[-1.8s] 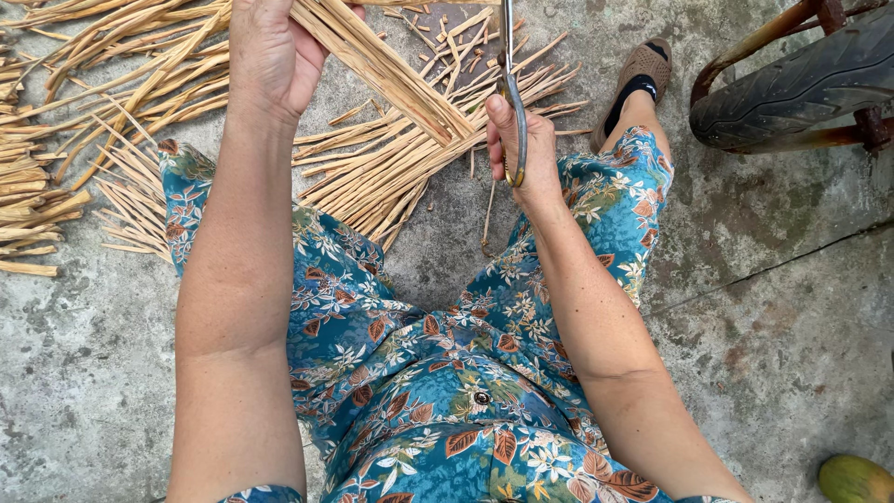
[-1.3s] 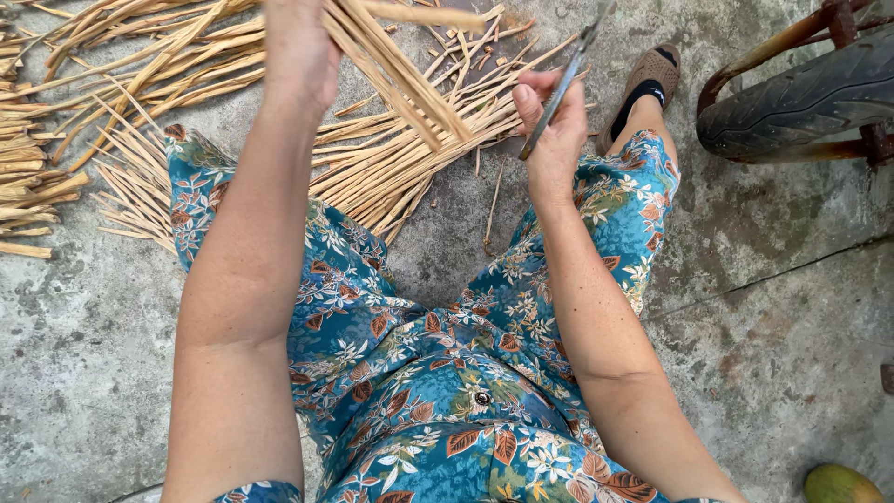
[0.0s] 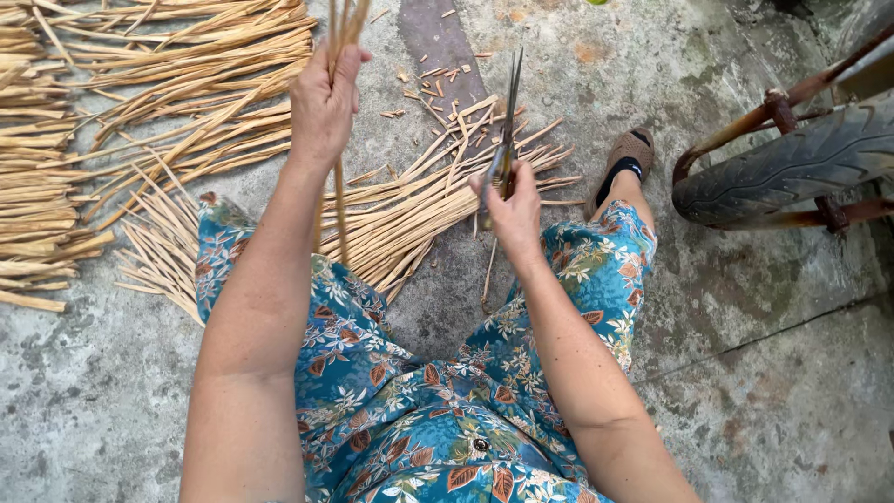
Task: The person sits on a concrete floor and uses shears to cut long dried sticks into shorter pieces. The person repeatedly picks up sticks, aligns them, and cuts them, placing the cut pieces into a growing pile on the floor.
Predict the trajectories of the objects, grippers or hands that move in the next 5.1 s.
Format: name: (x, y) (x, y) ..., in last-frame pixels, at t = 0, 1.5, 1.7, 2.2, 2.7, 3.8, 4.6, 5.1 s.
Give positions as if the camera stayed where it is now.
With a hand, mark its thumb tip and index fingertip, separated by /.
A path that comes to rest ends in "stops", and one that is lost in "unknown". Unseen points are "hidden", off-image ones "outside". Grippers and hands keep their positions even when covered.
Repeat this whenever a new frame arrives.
metal shears: (507, 140) (530, 134) (527, 135) (578, 129) (554, 130) (565, 126) (616, 117) (668, 159)
bunch of dried sticks: (338, 77) (420, 119) (422, 124) (405, 104) (404, 117) (400, 126) (512, 164) (489, 110)
left hand: (352, 47)/(367, 57) (408, 137)/(391, 136) (412, 142)/(396, 139) (396, 125)/(387, 128) (400, 133)/(390, 133) (400, 140)/(404, 138) (498, 191)/(486, 168) (406, 138)/(405, 133)
right hand: (470, 178)/(494, 177) (509, 166)/(514, 173) (506, 167)/(514, 174) (549, 155)/(539, 171) (526, 155)/(531, 168) (547, 152)/(538, 173) (561, 141)/(566, 137) (653, 134)/(639, 142)

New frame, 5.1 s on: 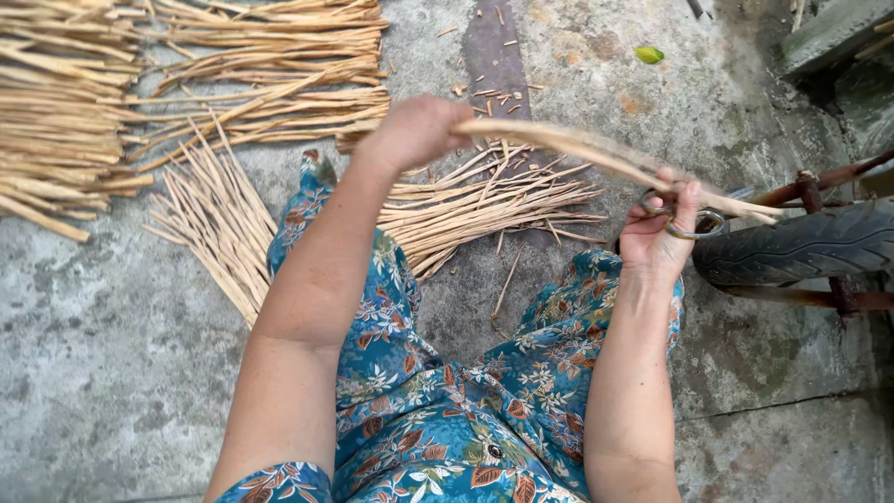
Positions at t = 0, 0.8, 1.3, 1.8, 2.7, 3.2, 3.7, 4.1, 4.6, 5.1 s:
metal shears: (705, 214) (659, 203) (663, 198) (628, 140) (633, 145) (647, 157) (568, 143) (551, 135) (560, 148) (573, 142)
bunch of dried sticks: (552, 136) (229, 296) hidden hidden hidden hidden hidden hidden hidden hidden
bunch of dried sticks: hidden hidden hidden (394, 194) (421, 142) (431, 141) (445, 139) (461, 137) (420, 101) (412, 102)
left hand: (469, 144)/(468, 140) (261, 315)/(235, 318) (327, 243)/(310, 227) (399, 215)/(399, 192) (409, 158)/(407, 145) unknown
right hand: (696, 189)/(681, 194) (665, 188)/(657, 194) (657, 187)/(637, 196) (604, 153)/(591, 154) (588, 155)/(585, 157) (597, 176)/(605, 169) (530, 177)/(543, 178) (516, 176)/(523, 169) (521, 176)/(539, 175) (517, 167)/(536, 172)

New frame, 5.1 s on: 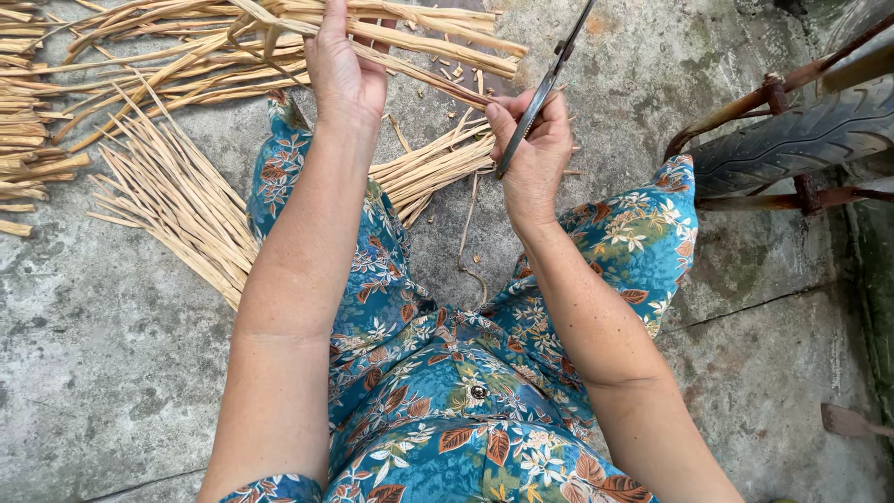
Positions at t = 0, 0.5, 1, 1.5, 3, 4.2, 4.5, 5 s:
metal shears: (555, 67) (633, 29) (517, 82) (523, 71) (449, 178) (539, 116) (550, 110) (570, 111)
bunch of dried sticks: (366, 39) (380, 38) (342, 22) (349, 26) (375, 85) (444, 74) (448, 69) (453, 80)
left hand: outside outside/(389, 18) outside outside/(348, 6) outside (469, 75)/(475, 73) (472, 77)/(476, 73) (471, 93)/(464, 88)
right hand: (495, 104)/(517, 107) (564, 59)/(583, 66) (501, 116)/(497, 122) (503, 102)/(505, 133) (454, 211)/(460, 205) (514, 151)/(528, 151) (526, 146)/(531, 159) (534, 145)/(558, 144)

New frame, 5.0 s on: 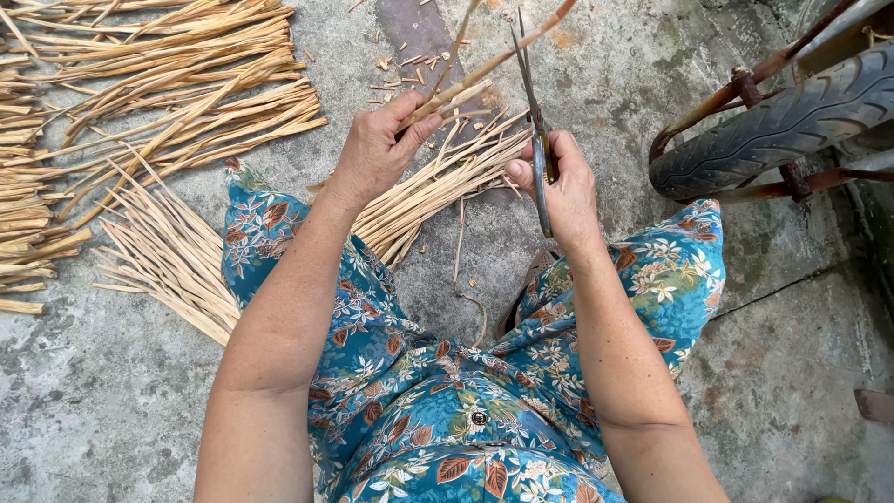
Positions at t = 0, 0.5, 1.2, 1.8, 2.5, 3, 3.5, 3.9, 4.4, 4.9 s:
metal shears: (538, 126) (545, 118) (545, 127) (558, 74) (700, 111) hidden hidden hidden (726, 191) (724, 144)
bunch of dried sticks: (419, 112) (417, 121) (415, 142) (466, 153) (434, 97) hidden hidden hidden hidden hidden
left hand: (438, 121)/(432, 117) (437, 131)/(429, 123) (442, 150)/(435, 143) (491, 156)/(483, 138) (352, 120)/(347, 120) unknown
right hand: (506, 164)/(532, 158) (518, 156)/(536, 158) (531, 171)/(542, 170) (502, 141)/(510, 104) (726, 93)/(714, 92) unknown

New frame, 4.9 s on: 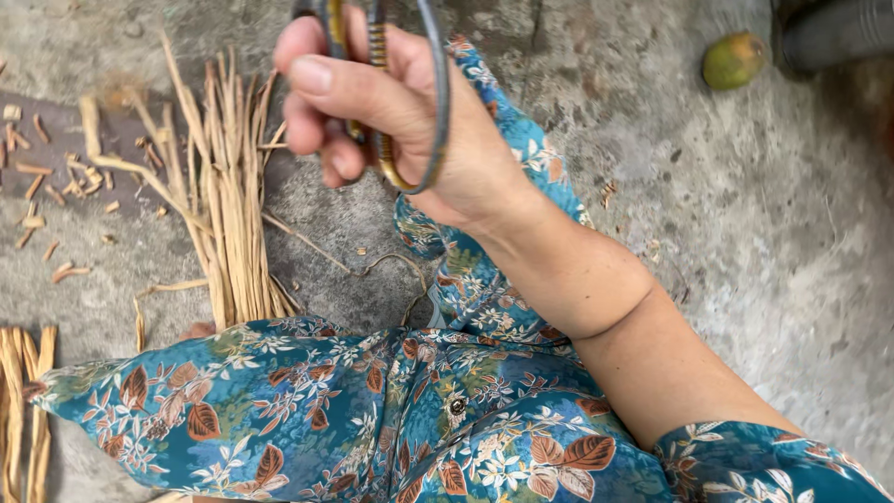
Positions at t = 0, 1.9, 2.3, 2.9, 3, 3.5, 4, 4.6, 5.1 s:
metal shears: (380, 70) (216, 172) (177, 142) (177, 158) (175, 160) (206, 121) (155, 226) (145, 205) (196, 266)
bunch of dried sticks: hidden hidden (43, 265) outside (24, 272) outside outside outside outside
right hand: (314, 64)/(297, 66) (202, 227)/(210, 211) (198, 222)/(197, 196) (159, 229)/(139, 186) (155, 241)/(137, 192) (185, 196)/(173, 146) (185, 283)/(208, 254) (172, 258)/(231, 258) (204, 322)/(233, 302)

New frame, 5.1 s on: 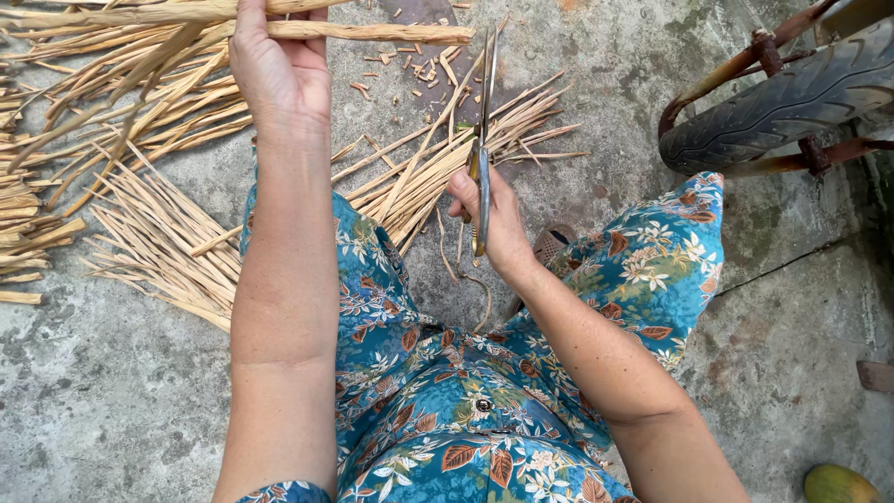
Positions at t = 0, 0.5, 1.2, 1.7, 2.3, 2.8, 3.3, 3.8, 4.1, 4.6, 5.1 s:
metal shears: (482, 147) (500, 113) (496, 110) (505, 104) (505, 100) (562, 63) (451, 106) (415, 190) (488, 117) (523, 90) (551, 86)
bunch of dried sticks: (279, 20) (307, 23) (313, 26) (320, 27) (322, 31) (333, 23) (405, 53) (341, 63) (301, 51) (345, 61) (323, 63)
left hand: outside outside outside outside outside (326, 0)/(343, 0) (418, 47)/(430, 34) outside outside (390, 56)/(390, 46) (367, 58)/(365, 49)
right hand: (459, 175)/(457, 187) (467, 150)/(474, 160) (464, 150)/(484, 160) (478, 139)/(491, 165) (478, 129)/(484, 155) (520, 97)/(527, 105) (435, 167)/(471, 156) (409, 229)/(424, 219) (461, 148)/(481, 158) (504, 136)/(513, 137) (523, 120)/(523, 136)

